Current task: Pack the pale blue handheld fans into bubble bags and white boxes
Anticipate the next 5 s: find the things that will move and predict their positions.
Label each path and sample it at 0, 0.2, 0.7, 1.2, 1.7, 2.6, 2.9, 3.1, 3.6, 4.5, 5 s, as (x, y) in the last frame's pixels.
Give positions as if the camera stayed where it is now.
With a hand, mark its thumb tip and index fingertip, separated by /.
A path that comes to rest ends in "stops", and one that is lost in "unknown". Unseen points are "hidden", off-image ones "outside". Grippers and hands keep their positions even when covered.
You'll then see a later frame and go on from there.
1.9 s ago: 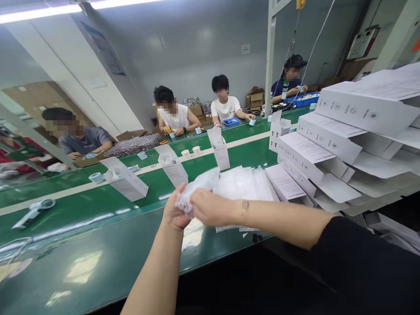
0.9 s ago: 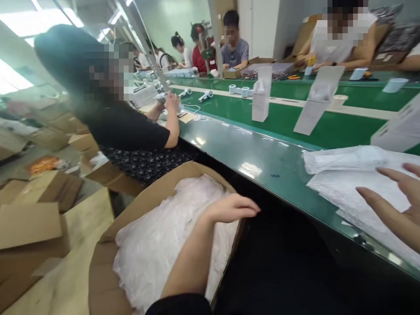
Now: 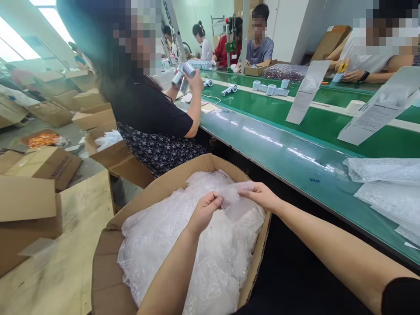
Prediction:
pale blue fan in bubble bag: (384, 170) (384, 170) (384, 170) (384, 170) (384, 170) (384, 170) (384, 170) (384, 170) (384, 170) outside outside
clear bubble bag: (233, 194) (261, 207) (281, 208) (273, 209) (265, 209) (333, 259) (398, 262) outside hidden hidden hidden
clear bubble bag: hidden hidden (225, 198) (253, 198) (304, 223) hidden hidden hidden outside outside outside
clear bubble bag: hidden hidden hidden hidden hidden (304, 184) (348, 176) (395, 195) outside hidden hidden
left hand: (217, 195)/(221, 198) (224, 212)/(220, 206) (200, 195)/(204, 192) (231, 207)/(230, 204) (205, 229)/(200, 230) (293, 171)/(281, 168) (332, 158)/(323, 153) outside outside/(419, 151) (384, 168)/(373, 165) (368, 171)/(370, 160)
right hand: (242, 192)/(239, 187) (261, 182)/(260, 174) (276, 183)/(268, 184) (284, 200)/(258, 190) (289, 178)/(283, 182) (350, 194)/(315, 186) (392, 197)/(372, 200) outside/(415, 221) outside outside outside

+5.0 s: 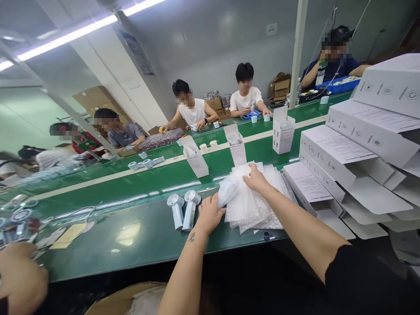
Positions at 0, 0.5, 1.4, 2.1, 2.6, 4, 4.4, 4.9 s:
pale blue fan in bubble bag: (225, 192) (223, 209) stops
pale blue handheld fan: (190, 208) (212, 209) (268, 210) (282, 218) (291, 215) (264, 164) (230, 151) (211, 176)
clear bubble bag: (248, 197) (252, 192) (256, 177) (260, 180) (261, 183) (247, 171) (225, 143) (203, 171)
white fan box: (331, 156) (331, 156) (331, 156) (331, 156) (331, 156) (331, 156) (331, 156) (323, 147)
right hand: (243, 178)/(248, 165) (257, 217)/(253, 223) (269, 200)/(259, 202) (276, 203)/(266, 198) (286, 199)/(279, 199) unknown

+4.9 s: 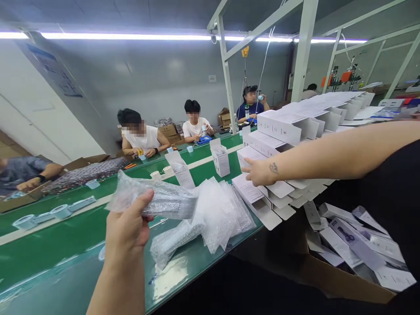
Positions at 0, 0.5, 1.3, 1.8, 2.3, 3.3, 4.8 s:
pale blue handheld fan: (164, 202) (31, 183) (140, 184) (137, 183) hidden hidden hidden
pale blue handheld fan: (103, 254) (103, 254) (103, 254) (103, 254) (145, 243) (236, 218) (189, 170)
clear bubble bag: hidden hidden hidden hidden hidden (210, 203) (189, 173)
clear bubble bag: (154, 198) outside (138, 182) (136, 181) hidden hidden hidden
white fan box: (255, 162) (157, 169) (146, 190) (141, 189) (167, 182) stops
left hand: (156, 190)/(144, 193) (34, 185)/(11, 185) (132, 183)/(136, 178) (109, 190)/(104, 193) unknown
right hand: (242, 177)/(252, 179) (162, 161)/(159, 159) (143, 179)/(145, 177) (135, 179)/(138, 180) (129, 191)/(139, 196) (227, 212)/(223, 210) (191, 157)/(192, 156)

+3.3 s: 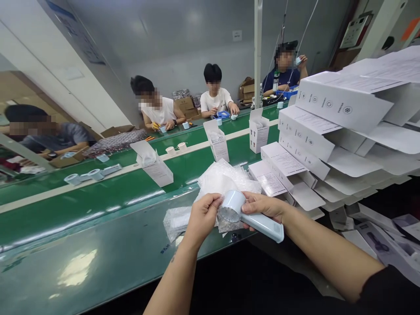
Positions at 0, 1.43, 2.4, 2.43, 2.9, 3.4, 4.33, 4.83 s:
pale blue handheld fan: (249, 217) (195, 154) (180, 185) (180, 187) (46, 200) (57, 199) hidden hidden
clear bubble bag: (220, 192) (197, 157) (174, 177) (175, 179) (40, 201) (64, 194) hidden hidden
white fan box: (266, 179) (266, 179) (264, 178) (264, 176) (162, 148) (130, 216) (113, 221) (119, 177)
left hand: (220, 198)/(225, 199) (183, 149)/(180, 144) (168, 174)/(161, 173) (168, 175)/(161, 174) (47, 206)/(20, 221) (48, 191)/(39, 193) (110, 222)/(107, 213) unknown
right hand: (240, 209)/(234, 201) (201, 136)/(201, 135) (276, 180)/(276, 183) (278, 176)/(278, 178) (183, 148)/(181, 155) (136, 197)/(135, 200) (127, 228)/(119, 196) (121, 184)/(125, 170)

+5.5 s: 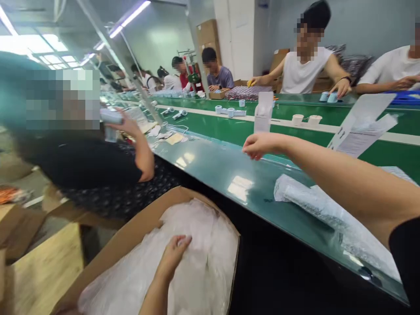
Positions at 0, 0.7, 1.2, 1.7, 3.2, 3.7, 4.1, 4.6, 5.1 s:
pale blue fan in bubble bag: (308, 199) (308, 199) (308, 199) (308, 199) hidden (319, 197) (325, 181) (316, 187) (316, 187)
pale blue handheld fan: hidden hidden hidden (266, 167) (266, 167) (266, 167) (266, 167) (265, 164) outside
clear bubble bag: hidden (209, 247) (254, 241) (273, 263) hidden hidden hidden hidden hidden
left hand: (192, 235)/(187, 236) (202, 268)/(198, 245) (218, 238)/(220, 244) unknown
right hand: (241, 153)/(243, 155) (208, 220)/(214, 212) (264, 215)/(268, 220) (271, 239)/(264, 240) unknown

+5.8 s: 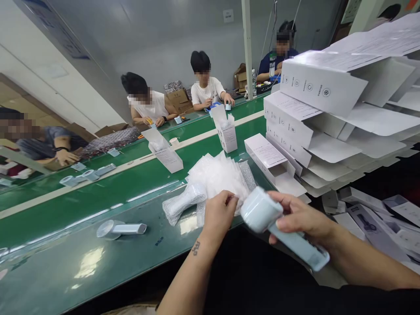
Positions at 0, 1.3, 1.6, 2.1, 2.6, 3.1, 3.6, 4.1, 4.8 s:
pale blue handheld fan: (281, 227) (280, 249) (290, 263) (301, 282) (303, 288) (270, 272) (174, 233) (36, 183) (122, 155)
clear bubble bag: (222, 179) (232, 207) (226, 246) (254, 250) (298, 280) (278, 295) (152, 251) outside (115, 152)
white fan box: (269, 160) (269, 160) (269, 160) (269, 160) (269, 160) (269, 160) (263, 157) (152, 159) (143, 170)
left hand: (235, 198)/(236, 200) (249, 241)/(255, 238) (273, 270)/(281, 266) (268, 279)/(277, 264) (284, 296)/(290, 275) (262, 267)/(248, 229) (136, 242)/(143, 234) (17, 193)/outside (106, 159)/(115, 153)
right hand: (277, 230)/(254, 201) (265, 232)/(270, 226) (274, 246)/(270, 230) (286, 257)/(299, 266) (317, 285)/(324, 287) (283, 254)/(292, 251) (273, 176)/(271, 177) (154, 163)/(154, 156) (141, 169)/(134, 162)

